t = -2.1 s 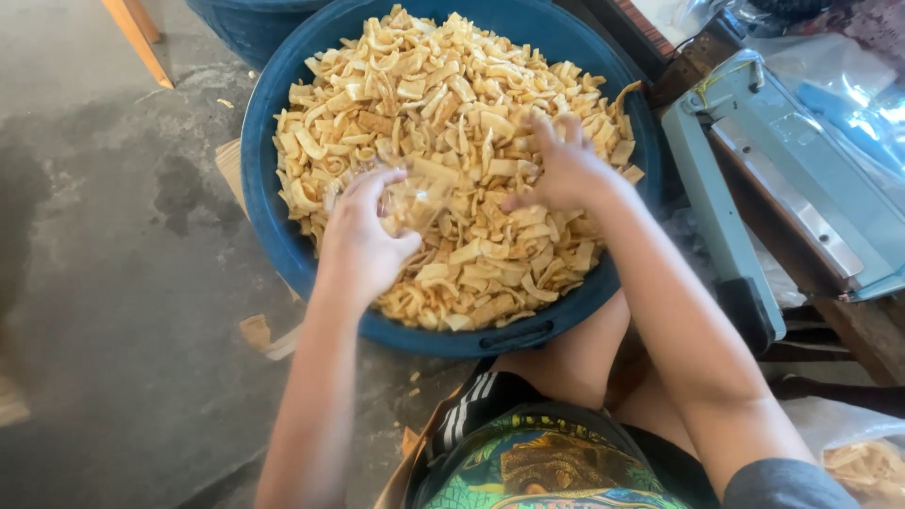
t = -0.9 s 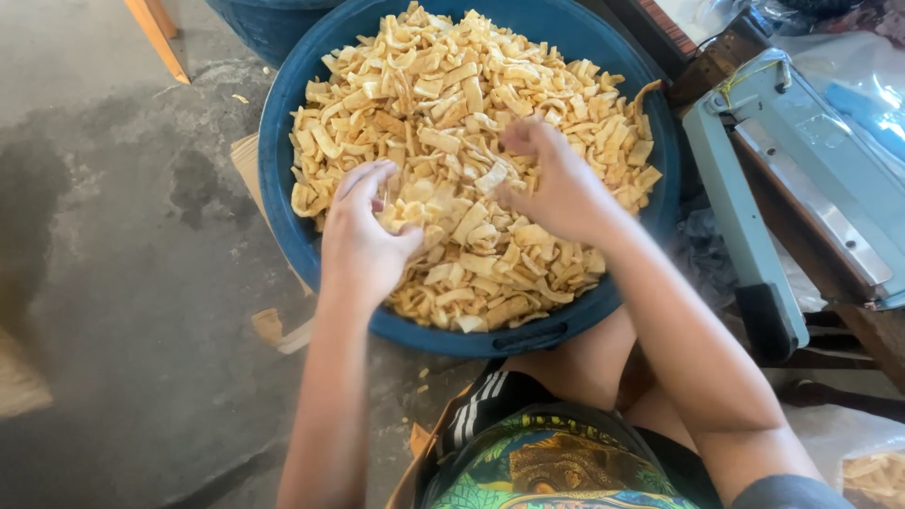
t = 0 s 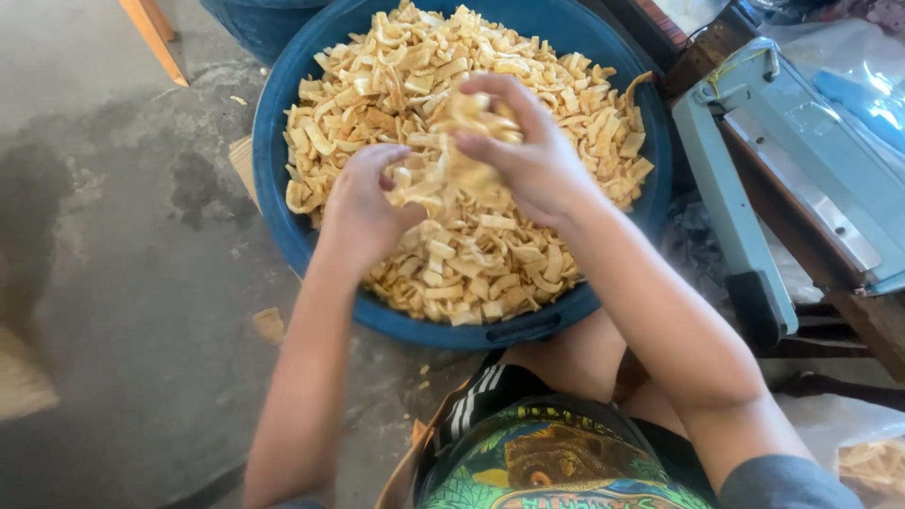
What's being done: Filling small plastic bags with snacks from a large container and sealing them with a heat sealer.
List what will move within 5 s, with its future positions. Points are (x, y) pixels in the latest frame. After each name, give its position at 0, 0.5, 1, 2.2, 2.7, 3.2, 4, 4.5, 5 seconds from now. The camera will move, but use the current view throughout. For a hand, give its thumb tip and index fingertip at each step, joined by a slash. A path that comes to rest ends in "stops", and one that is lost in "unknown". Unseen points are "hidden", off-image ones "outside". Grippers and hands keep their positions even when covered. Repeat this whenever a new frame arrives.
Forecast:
small clear plastic bag of chips: (417, 187) (359, 180) (354, 106) (477, 135) (464, 137) (473, 149) (471, 189) (509, 169) (522, 232)
left hand: (417, 215)/(404, 153) (347, 153)/(344, 85) (328, 59)/outside (482, 83)/(472, 26) (449, 102)/(454, 35) (477, 130)/(477, 52) (480, 249)/(464, 189) (484, 244)/(475, 226) (523, 285)/(494, 208)
right hand: (459, 148)/(462, 95) (461, 116)/(457, 87) (473, 287)/(416, 270) outside (512, 194)/(511, 141) (577, 54)/(581, 42) (474, 138)/(475, 144) (504, 87)/(532, 85) (557, 171)/(567, 192)

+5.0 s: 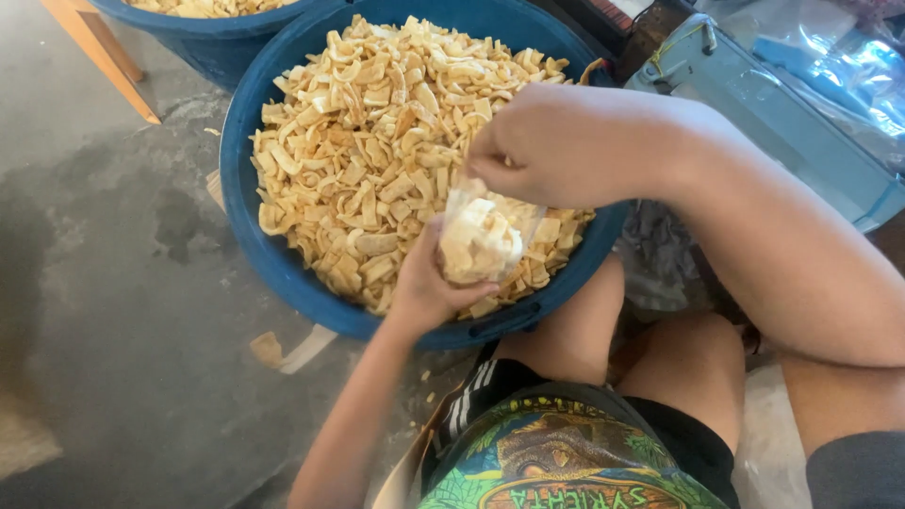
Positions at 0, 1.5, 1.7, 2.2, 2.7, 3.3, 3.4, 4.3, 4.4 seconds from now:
small clear plastic bag of chips: (484, 238) (478, 249) (474, 248) (470, 264) (475, 266) (451, 251) (454, 253) (470, 254) (469, 257)
left hand: (496, 288)/(460, 215) (495, 297)/(443, 204) (492, 296)/(444, 204) (497, 294)/(444, 204) (496, 291)/(450, 207) (466, 286)/(421, 206) (474, 288)/(427, 207) (485, 284)/(451, 219) (494, 278)/(454, 219)
right hand: (498, 177)/(514, 195) (536, 175)/(523, 132) (506, 233)/(462, 197) (465, 234)/(447, 235) (486, 244)/(483, 250) (515, 265)/(503, 237) (523, 244)/(512, 229) (530, 252)/(520, 206) (511, 260)/(503, 226)

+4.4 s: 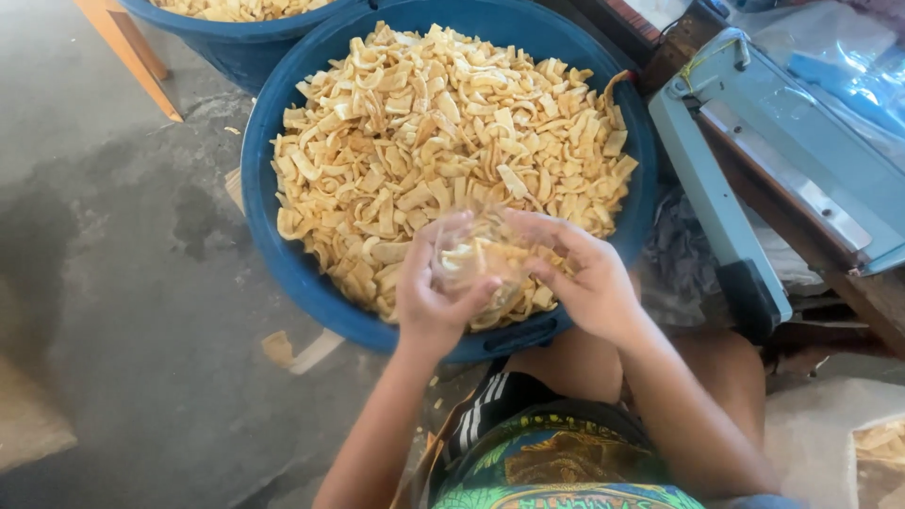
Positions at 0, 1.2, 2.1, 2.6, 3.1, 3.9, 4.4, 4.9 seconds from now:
small clear plastic bag of chips: (481, 259) (499, 272) (525, 200) (503, 271) (485, 259) (505, 264) (512, 272) hidden
left hand: (506, 281)/(466, 220) (485, 250)/(456, 234) (548, 317)/(468, 169) (525, 339)/(493, 233) (514, 322)/(468, 216) (524, 315)/(492, 218) (523, 306)/(502, 219) unknown
right hand: (524, 263)/(516, 229) (535, 218)/(532, 215) (501, 301)/(547, 202) (505, 338)/(552, 205) (539, 285)/(543, 257) (543, 250)/(537, 229) (547, 264)/(530, 268) outside

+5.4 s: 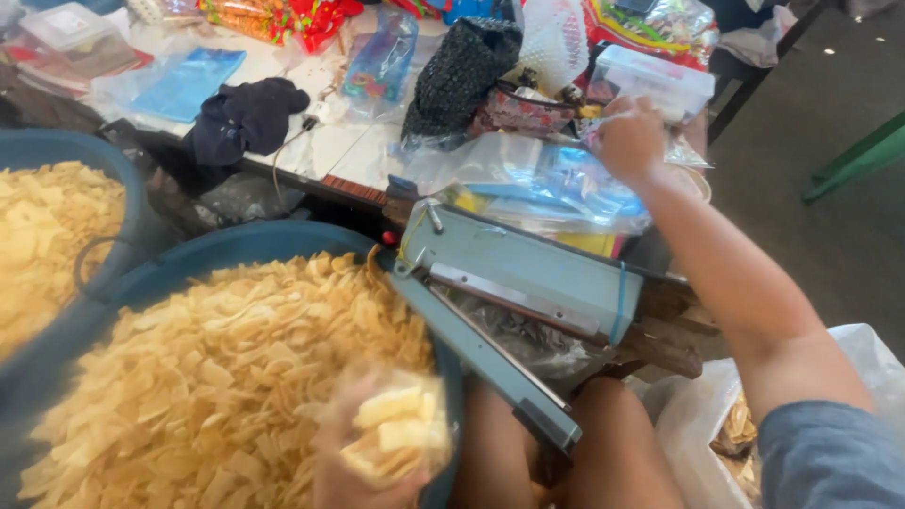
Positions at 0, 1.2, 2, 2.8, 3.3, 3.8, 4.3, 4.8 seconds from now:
small clear plastic bag of chips: hidden (393, 462) (397, 454) (421, 455) (432, 463) (440, 452) (622, 350) (624, 325)
small pink paper label: hidden (396, 488) (411, 477) (441, 477) (457, 485) (454, 475) (652, 348) (647, 356)
right hand: (591, 139)/(596, 138) (414, 465)/(424, 457) (401, 468)/(402, 442) (456, 393)/(449, 387) (477, 395)/(476, 395) (472, 384)/(474, 386) (718, 217)/(734, 223) (712, 246)/(730, 249)

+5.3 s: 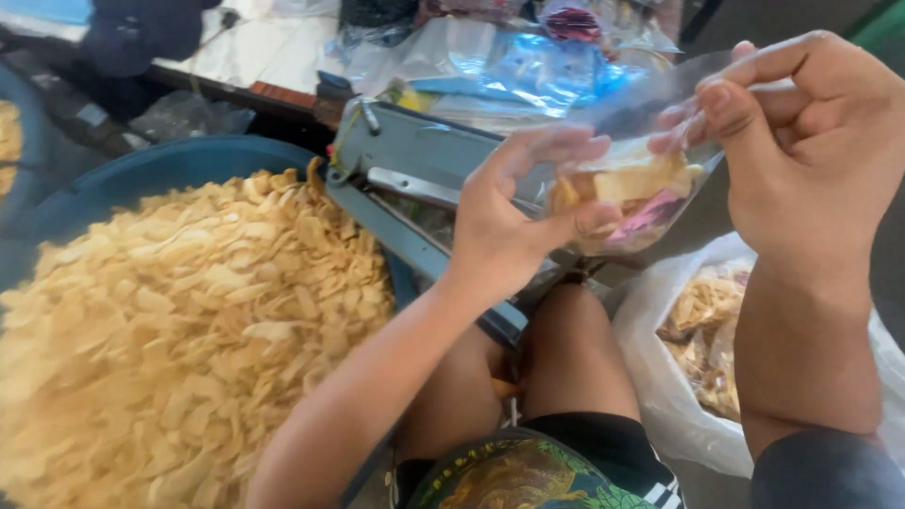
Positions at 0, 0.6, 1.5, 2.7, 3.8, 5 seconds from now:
small clear plastic bag of chips: (629, 184) (536, 251) (443, 216) (433, 247) (441, 252) (450, 219)
small pink paper label: (646, 216) (540, 257) (445, 235) (431, 244) (443, 245) (457, 237)
blue heat sealer lever arm: (424, 254) (424, 254) (424, 254) (454, 230) (443, 220) (417, 250)
left hand: (614, 224)/(584, 128) (489, 194)/(482, 191) (403, 174)/(397, 169) (404, 162)/(472, 173) (448, 302)/(430, 275) (446, 291)/(432, 270)
right hand: (715, 82)/(734, 90) (584, 187)/(591, 189) (499, 187)/(505, 192) (539, 286)/(541, 266) (535, 277)/(538, 258) (471, 293)/(478, 255)

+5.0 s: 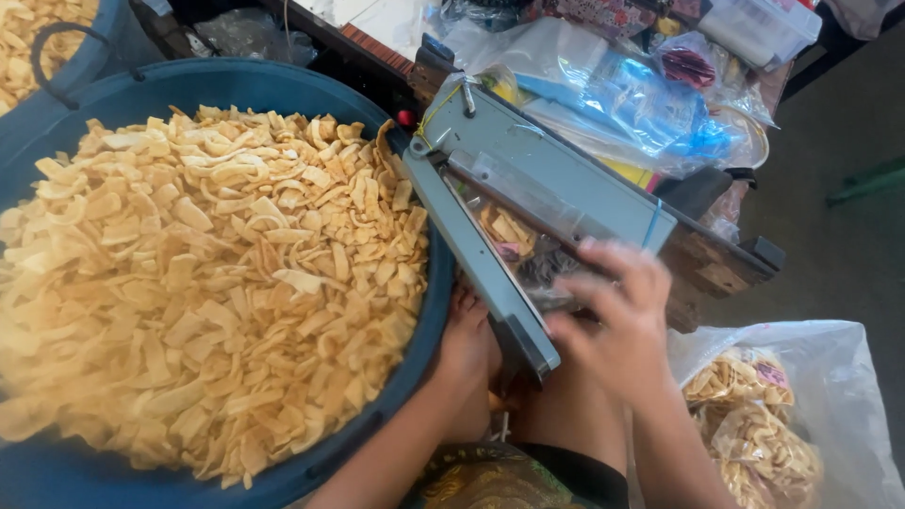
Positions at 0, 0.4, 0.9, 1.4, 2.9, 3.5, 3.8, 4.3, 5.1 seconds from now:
small clear plastic bag of chips: (506, 233) (497, 230) (500, 252) (504, 230) (524, 260) (675, 383) (679, 385) (848, 434) (718, 382)
small pink paper label: (508, 253) (507, 252) (506, 251) (506, 249) hidden (689, 370) (698, 382) (863, 404) hidden
left hand: (482, 304)/(472, 278) (483, 301)/(457, 280) (483, 295)/(474, 283) (485, 299)/(466, 283) (500, 320)/(503, 301) (673, 385)/(642, 335) (707, 417)/(647, 340) (755, 483)/(750, 427) (665, 508)/(688, 481)
right hand: (540, 323)/(555, 285) (523, 223)/(541, 173) (473, 188)/(490, 141) (557, 243)/(580, 202) (571, 290)/(570, 287) (729, 434)/(744, 370) (655, 467)/(725, 381) (815, 472)/(890, 431) (670, 383)/(681, 364)

